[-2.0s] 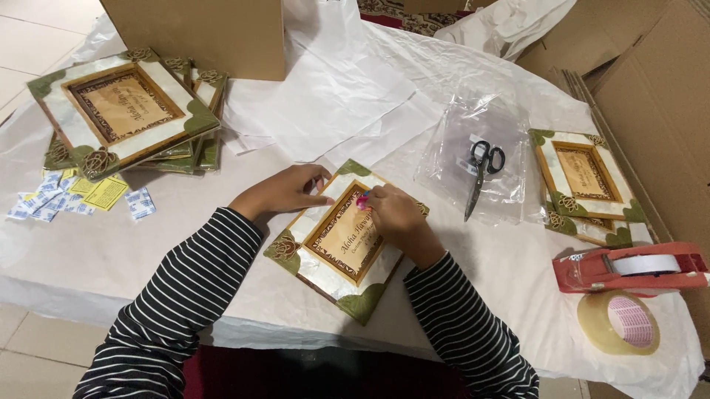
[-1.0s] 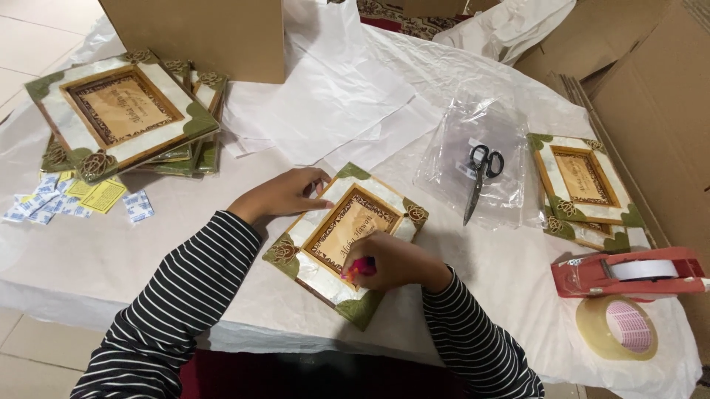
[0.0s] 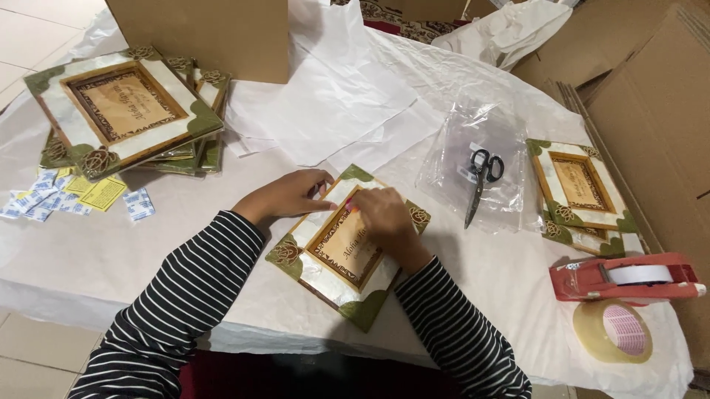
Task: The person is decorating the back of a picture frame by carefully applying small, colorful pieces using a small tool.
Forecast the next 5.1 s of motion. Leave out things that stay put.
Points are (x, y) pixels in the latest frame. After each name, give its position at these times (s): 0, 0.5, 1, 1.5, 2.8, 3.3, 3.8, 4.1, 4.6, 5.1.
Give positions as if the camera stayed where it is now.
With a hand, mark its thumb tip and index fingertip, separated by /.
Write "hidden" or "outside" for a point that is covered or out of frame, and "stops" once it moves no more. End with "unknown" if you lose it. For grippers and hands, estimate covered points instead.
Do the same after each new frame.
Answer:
green and white picture frame with gold trim: (348, 244) (350, 243) (350, 244) (353, 247) (361, 252) stops
small multicolored cloth: (352, 206) (383, 217) (360, 264) (370, 198) (350, 231) (355, 220) (327, 255) (366, 214) (343, 247) (330, 258)
left hand: (332, 205)/(330, 189) (332, 205)/(331, 186) (331, 207)/(331, 188) (341, 201)/(337, 187) (346, 217)/(347, 192) (345, 217)/(348, 192) (348, 222)/(349, 191) (346, 212)/(349, 193) stops
right hand: (359, 206)/(353, 209) (386, 215)/(383, 219) (359, 276)/(354, 270) (372, 214)/(367, 207) (354, 239)/(350, 235) (361, 225)/(356, 220) (336, 254)/(333, 253) (375, 214)/(378, 216) (346, 247)/(337, 241) (333, 263)/(328, 264)

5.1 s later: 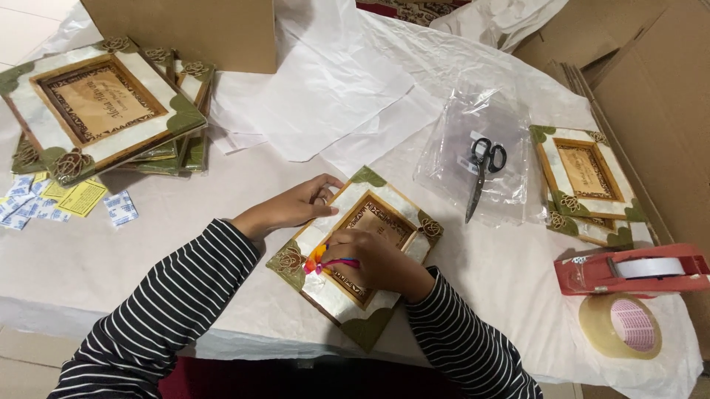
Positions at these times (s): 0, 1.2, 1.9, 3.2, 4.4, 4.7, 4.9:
small multicolored cloth: (322, 260) (339, 280) (328, 244) (383, 275) (389, 265) (381, 249) (371, 235)
right hand: (325, 265)/(321, 267) (345, 289)/(337, 291) (335, 245)/(331, 246) (396, 238)/(402, 240) (404, 229)/(403, 237) (375, 213)/(383, 218) (368, 203)/(373, 212)

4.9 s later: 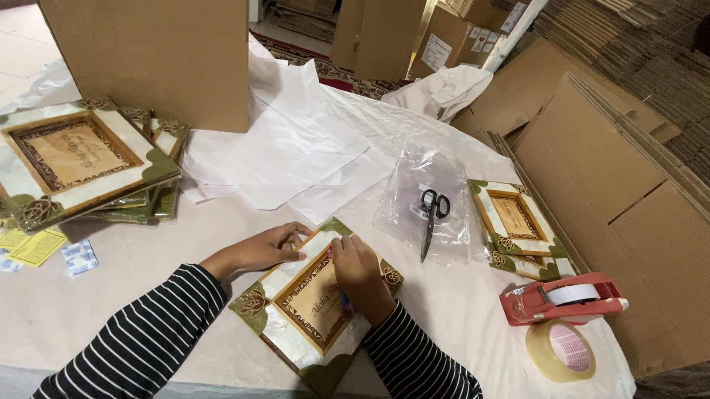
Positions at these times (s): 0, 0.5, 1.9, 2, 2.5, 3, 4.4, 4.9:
small multicolored cloth: (338, 277) (352, 303) (353, 299) (356, 304) (359, 302) (342, 289) (307, 297) (332, 302)
right hand: (335, 247)/(339, 255) (360, 273)/(367, 278) (351, 268)/(358, 269) (363, 273)/(370, 275) (361, 274)/(358, 271) (333, 245)/(335, 252) (299, 300)/(300, 292) (319, 265)/(322, 262)

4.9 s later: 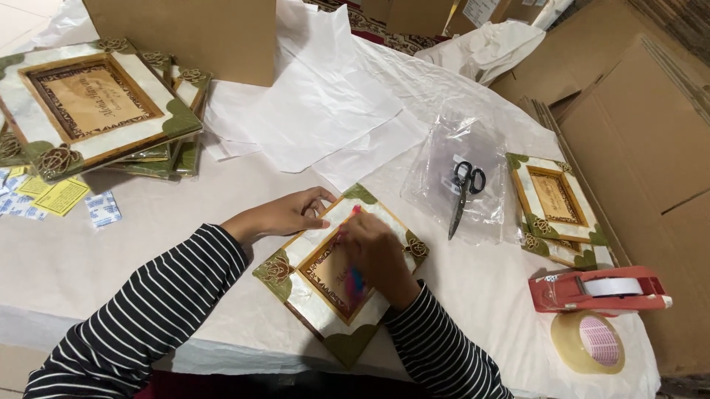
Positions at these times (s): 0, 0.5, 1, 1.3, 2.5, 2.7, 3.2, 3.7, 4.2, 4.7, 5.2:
small multicolored cloth: (354, 272) (353, 263) (319, 270) (322, 272) (384, 252) (376, 242) (355, 249) (349, 290) stops
right hand: (343, 233)/(346, 230) (336, 240)/(336, 241) (313, 270)/(306, 274) (316, 281)/(313, 284) (391, 250)/(384, 255) (381, 243)/(377, 245) (368, 247)/(360, 250) (350, 311)/(346, 308) (351, 303)/(346, 304) stops

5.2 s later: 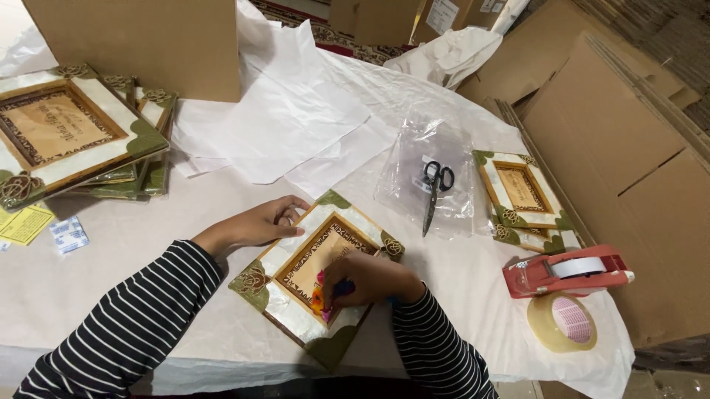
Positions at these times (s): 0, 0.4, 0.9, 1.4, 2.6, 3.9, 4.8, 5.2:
small multicolored cloth: (326, 295) (327, 295) (324, 296) (326, 294) (296, 280) (336, 230) (355, 221) (313, 210)
right hand: (331, 307)/(324, 310) (331, 310)/(325, 311) (331, 308)/(324, 310) (331, 303)/(322, 308) (292, 288)/(279, 284) (341, 233)/(339, 234) (355, 222)/(344, 212) (326, 223)/(306, 210)

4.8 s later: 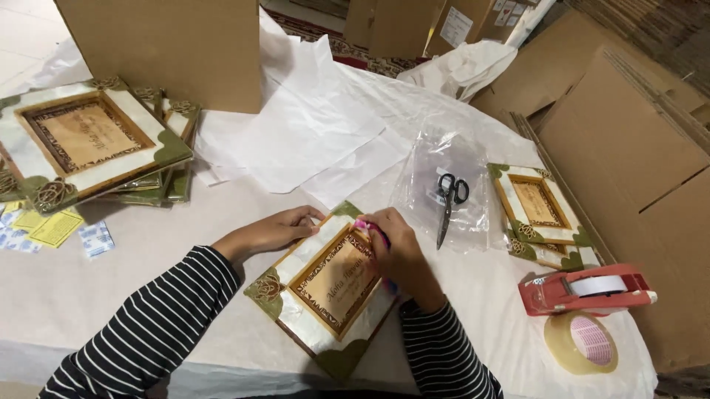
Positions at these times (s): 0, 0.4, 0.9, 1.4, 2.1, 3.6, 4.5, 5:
green and white picture frame with gold trim: (335, 284) (334, 283) (333, 283) (333, 284) (335, 283) (363, 288) (354, 276) (356, 287)
small multicolored cloth: (369, 229) (328, 217) (334, 214) (322, 221) (346, 211) (343, 290) (352, 237) (425, 222)
left hand: (313, 228)/(321, 221) (308, 228)/(321, 222) (307, 216)/(319, 219) (313, 212)/(321, 218) (312, 204)/(325, 206) (296, 270)/(312, 239) (291, 248)/(296, 242) (305, 287)/(316, 247)
right hand: (369, 230)/(358, 220) (340, 231)/(321, 217) (340, 228)/(331, 224) (326, 237)/(318, 232) (353, 222)/(341, 220) (359, 314)/(351, 316) (373, 256)/(360, 243) (433, 253)/(432, 229)

